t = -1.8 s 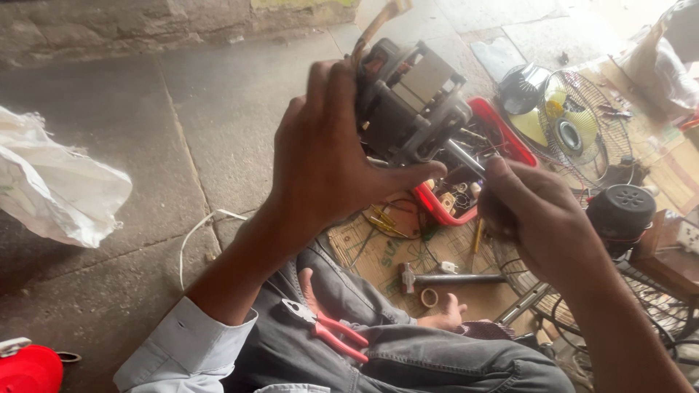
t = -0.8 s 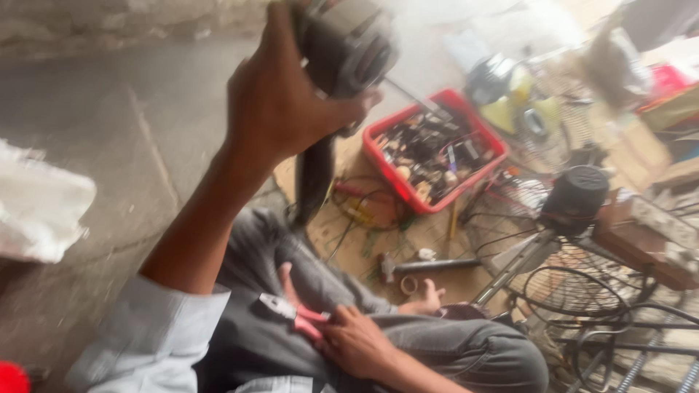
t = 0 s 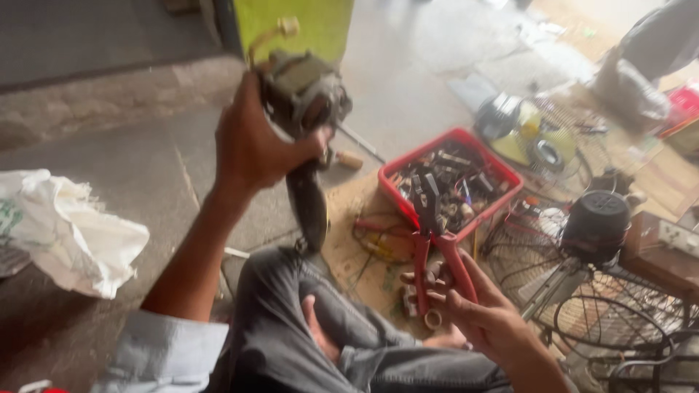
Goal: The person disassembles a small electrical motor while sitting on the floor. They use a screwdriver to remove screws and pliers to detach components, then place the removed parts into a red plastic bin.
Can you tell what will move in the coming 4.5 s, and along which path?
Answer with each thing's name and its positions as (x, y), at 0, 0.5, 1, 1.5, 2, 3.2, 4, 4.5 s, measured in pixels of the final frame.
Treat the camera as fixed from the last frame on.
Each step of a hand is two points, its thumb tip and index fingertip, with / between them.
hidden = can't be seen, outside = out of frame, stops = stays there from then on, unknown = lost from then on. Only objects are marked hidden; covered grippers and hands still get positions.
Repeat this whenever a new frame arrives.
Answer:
small electric motor: (304, 94) (313, 97) (317, 102) (321, 106) (329, 103) (328, 93) (288, 114) (280, 188)
black plastic fan neck: (308, 202) (312, 203) (313, 208) (316, 208) (318, 208) (327, 179) (303, 202) (347, 255)
red-handled pliers: (437, 242) (423, 239) (439, 241) (446, 235) (455, 239) (354, 365) stops
left hand: (321, 138)/(277, 82) (331, 144)/(287, 81) (332, 153)/(289, 85) (334, 154)/(291, 88) (344, 152)/(301, 83) (353, 112)/(326, 92) (268, 136)/(246, 65) (230, 203)/(269, 166)
right hand: (452, 298)/(438, 242) (469, 287)/(427, 232) (464, 304)/(428, 242) (474, 297)/(443, 251) (464, 309)/(461, 279) outside/(376, 381) (286, 214)/(322, 179) (339, 273)/(348, 228)

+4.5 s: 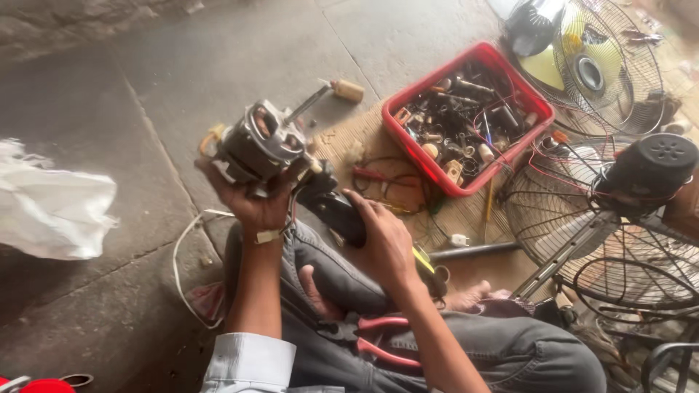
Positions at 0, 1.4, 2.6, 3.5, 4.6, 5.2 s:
small electric motor: (260, 142) (265, 163) (273, 159) (277, 164) (272, 164) (268, 160)
red-handled screwdriver: (375, 176) (363, 175) (327, 157) (314, 148) (306, 152) (314, 152)
left hand: (195, 167)/(242, 112) (222, 177)/(267, 145) (233, 175)/(272, 147) (238, 179)/(280, 151) (237, 178)/(274, 150) (230, 175)/(269, 148)
right hand: (339, 241)/(348, 189) (378, 192)/(367, 165) (346, 169)/(367, 145) (365, 134)/(356, 152) (344, 134)/(341, 151) (311, 154)/(317, 153)

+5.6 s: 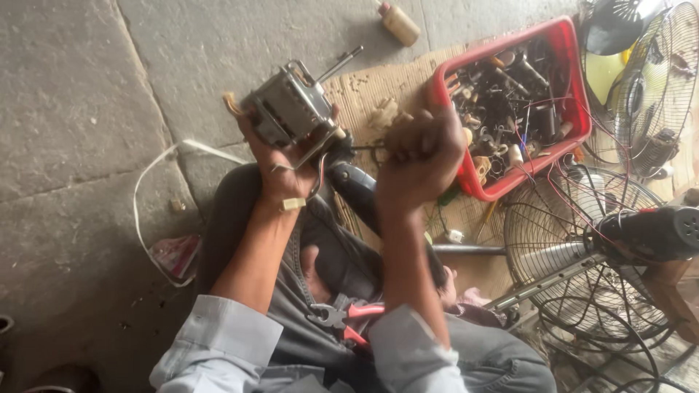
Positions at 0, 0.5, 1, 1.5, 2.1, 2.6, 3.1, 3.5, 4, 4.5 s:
small electric motor: (288, 107) (287, 104) (291, 103) (294, 101) (232, 93) (227, 89) (277, 95) (306, 105) (347, 132) (304, 125)
black plastic fan neck: (363, 202) (366, 200) (374, 205) (382, 213) (373, 215) (427, 190) (538, 196) (515, 189) (524, 205) (524, 205)
red-handled screwdriver: (388, 145) (374, 148) (401, 145) (436, 155) hidden hidden hidden hidden hidden hidden
left hand: (244, 108)/(287, 85) (230, 107)/(290, 81) (234, 108)/(294, 81) (240, 109)/(303, 84) (186, 114)/(239, 51) (183, 113)/(243, 57) (219, 100)/(300, 69) (253, 98)/(320, 86) (296, 105)/(361, 108) (261, 103)/(323, 109)
right hand: (452, 118)/(424, 148) (430, 116)/(413, 151) (432, 128)/(417, 139) (463, 140)/(448, 138) (362, 233)/(371, 187) (408, 189)/(437, 151) (521, 160)/(558, 153) (503, 150)/(535, 148) (413, 245)/(408, 216) (369, 231)/(366, 211)

